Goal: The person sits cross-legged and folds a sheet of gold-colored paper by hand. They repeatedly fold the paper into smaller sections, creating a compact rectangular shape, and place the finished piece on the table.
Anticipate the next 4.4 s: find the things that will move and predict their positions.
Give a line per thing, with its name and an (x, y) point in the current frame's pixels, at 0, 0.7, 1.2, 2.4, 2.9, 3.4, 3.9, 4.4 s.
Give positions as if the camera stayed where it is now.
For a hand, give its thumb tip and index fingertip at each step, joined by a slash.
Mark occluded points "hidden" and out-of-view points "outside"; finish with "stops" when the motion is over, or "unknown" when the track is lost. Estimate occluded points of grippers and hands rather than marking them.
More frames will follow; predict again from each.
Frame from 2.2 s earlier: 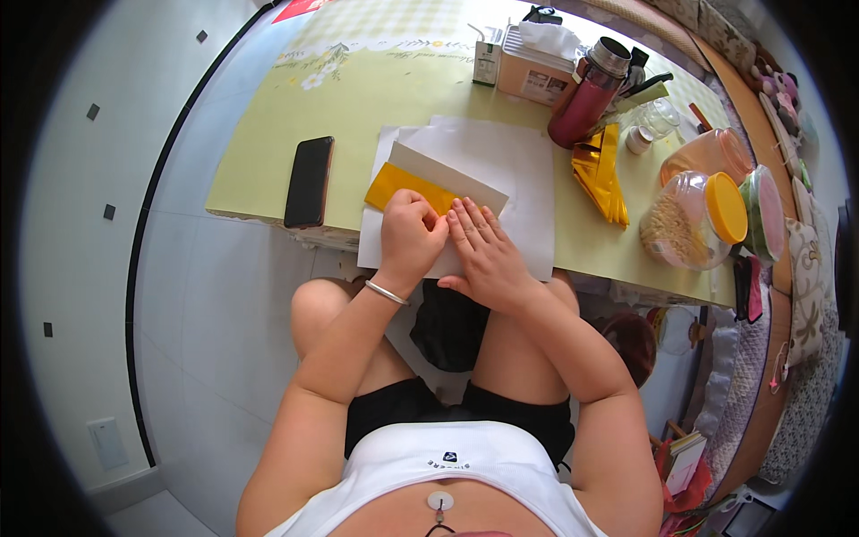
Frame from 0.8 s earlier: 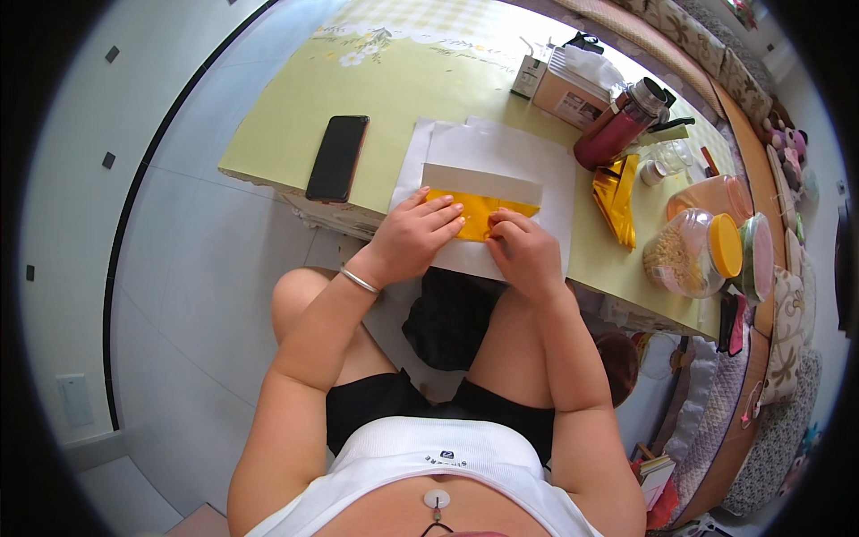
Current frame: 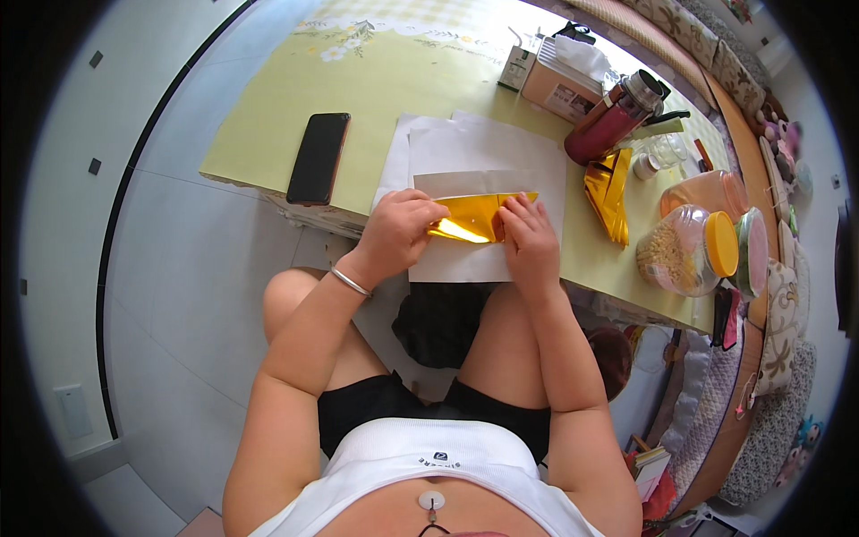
folded gold foil paper: (471, 213) (464, 211) (460, 213) (480, 221) (476, 218) (473, 171) (471, 173) (476, 190)
left hand: (426, 228)/(441, 219) (440, 210)/(444, 170) (437, 208)/(439, 172) (453, 211)/(457, 186) (433, 233)/(440, 204) (419, 184)/(421, 177) (413, 175)/(415, 167) (422, 188)/(424, 183)
right hand: (510, 224)/(505, 207) (464, 229)/(476, 228) (466, 229)/(459, 202) (505, 204)/(484, 170) (512, 238)/(517, 195) (522, 186)/(524, 181) (526, 192)/(523, 179) (522, 207)/(517, 203)

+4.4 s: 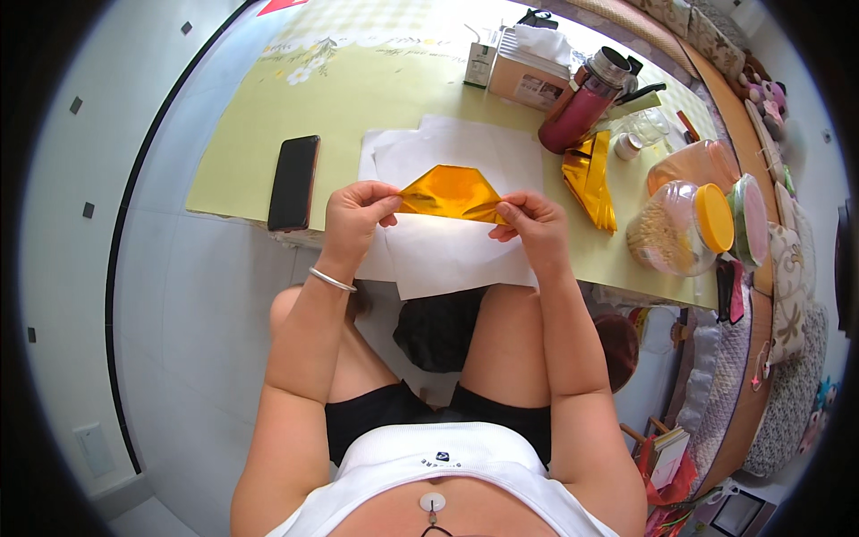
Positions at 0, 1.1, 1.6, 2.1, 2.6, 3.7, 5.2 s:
folded gold foil paper: (451, 195) (645, 161) (599, 171) (595, 164) (602, 166) (462, 207) (455, 200)
left hand: (396, 200)/(398, 194) (411, 199)/(419, 188) (414, 205)/(421, 192) (417, 209)/(424, 194) (421, 210)/(428, 196) (421, 187)/(416, 186) (389, 177)/(392, 173)
right hand: (500, 206)/(495, 202) (658, 193)/(663, 180) (610, 200)/(616, 196) (589, 176)/(621, 161) (619, 189)/(627, 159) (499, 243)/(479, 221) (509, 229)/(521, 206)

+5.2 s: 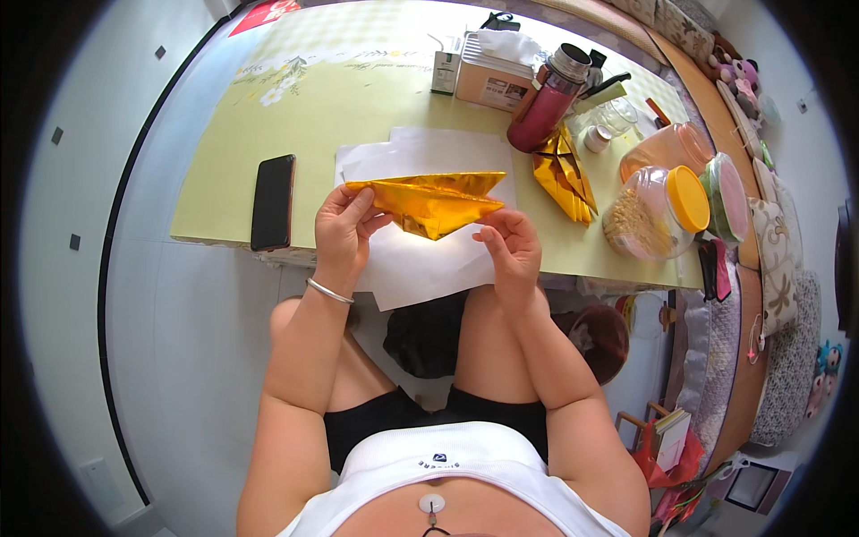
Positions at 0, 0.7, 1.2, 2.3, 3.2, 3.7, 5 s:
folded gold foil paper: (429, 207) (430, 213) (445, 224) (429, 222) (463, 221) (588, 167) (547, 162)
stack of folded gold papers: (565, 177) (565, 177) (565, 177) (565, 177) (565, 177) (565, 177) (541, 166)
white paper sheets: (427, 248) (427, 248) (427, 248) (427, 248) (427, 248) (457, 205) (624, 222)
left hand: (365, 190)/(367, 185) (374, 202)/(375, 190) (384, 213)/(388, 207) (384, 205)/(388, 197) (404, 201)/(401, 176) (448, 235)/(436, 193) (512, 145)/(513, 150)
right hand: (484, 230)/(494, 206) (487, 231)/(497, 223) (507, 227)/(518, 213) (485, 238)/(486, 225) (520, 244)/(517, 224) (607, 200)/(611, 188) (579, 177)/(586, 175)

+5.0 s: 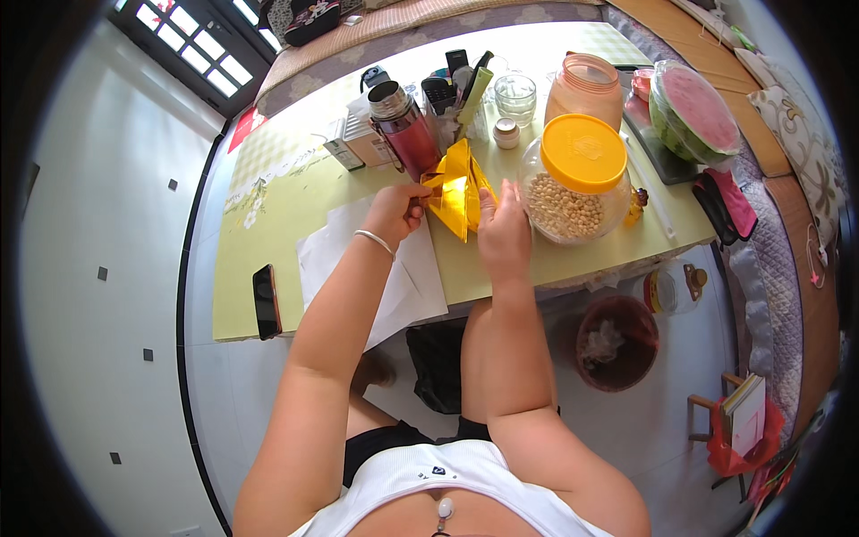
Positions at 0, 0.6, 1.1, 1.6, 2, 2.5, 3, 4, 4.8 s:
stack of folded gold papers: (454, 195) (459, 187) (463, 183) (460, 174) (478, 190) (469, 184) (361, 254) stops
clear jar with yellow lid: (574, 180) (574, 180) (574, 180) (574, 180) (574, 180) (574, 180) (574, 180) (491, 142) (481, 161)
white paper sheets: (383, 275) (383, 275) (383, 275) (383, 275) (350, 268) (341, 273) (356, 266) stops
left hand: (426, 187)/(429, 190) (449, 201)/(445, 211) (451, 189)/(458, 198) (411, 212)/(395, 196) (384, 275)/(356, 247) (381, 304)/(357, 266) (378, 301)/(357, 265) (382, 293)/(363, 259) (384, 301)/(361, 263)
right hand: (484, 189)/(503, 180) (461, 217)/(488, 179) (467, 230)/(493, 177) (447, 210)/(457, 177) (413, 220)/(421, 179) (467, 207)/(481, 173) (461, 192)/(476, 149) (472, 102)/(518, 41) (446, 128)/(501, 71)

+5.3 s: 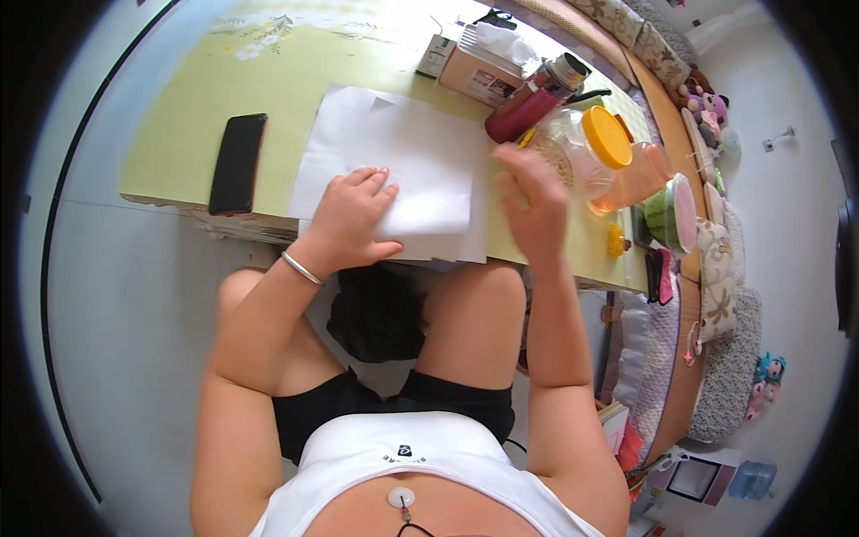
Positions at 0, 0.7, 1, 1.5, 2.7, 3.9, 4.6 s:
gold foil sheet with white back: (427, 199) (404, 205) (408, 178) stops
left hand: (392, 243)/(396, 186) (369, 231)/(372, 164) (361, 183)/(359, 159) (360, 165)/(349, 137) (367, 161)/(375, 148) (364, 173)/(356, 136) (362, 155)/(360, 154)
right hand: (495, 187)/(507, 154) (460, 231)/(450, 218) (450, 182)/(448, 183) (449, 176)/(465, 175) (449, 178)/(465, 166) (452, 174)/(469, 156) (458, 170)/(459, 166)

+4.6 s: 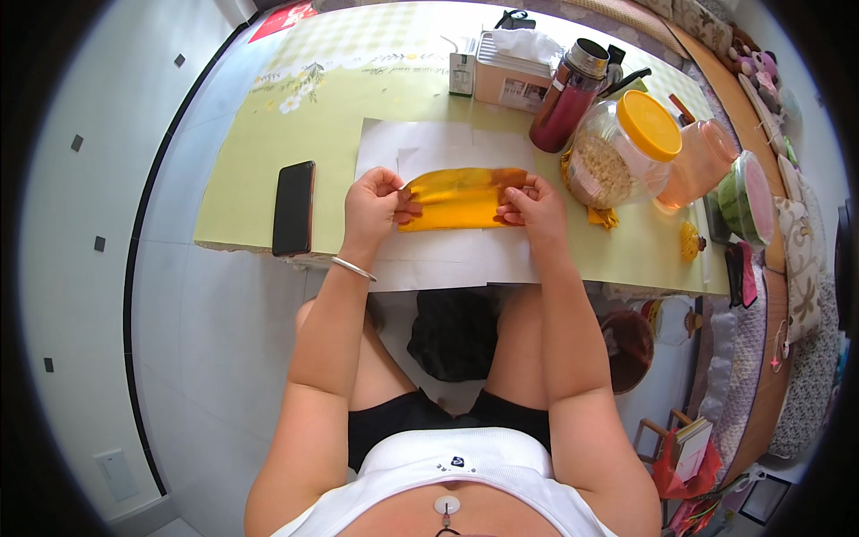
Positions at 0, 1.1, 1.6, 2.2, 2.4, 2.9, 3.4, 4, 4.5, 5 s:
gold foil sheet with white back: (459, 200) (463, 218) (462, 231) (469, 238) stops
left hand: (410, 187)/(408, 186) (405, 206)/(405, 206) (420, 227)/(410, 228) (419, 255)/(409, 246) (419, 261)/(410, 251) (421, 249)/(407, 247) (421, 244)/(407, 245) (421, 242)/(406, 246) (432, 240)/(457, 227) (417, 256)/(458, 236)
right hand: (510, 187)/(511, 182) (517, 198)/(515, 205) (517, 212)/(523, 227) (520, 223)/(523, 229) (521, 223)/(524, 230) (521, 232)/(528, 237) (523, 247)/(533, 248) (524, 236)/(532, 240) (522, 238)/(535, 242) (474, 284)/(486, 230)

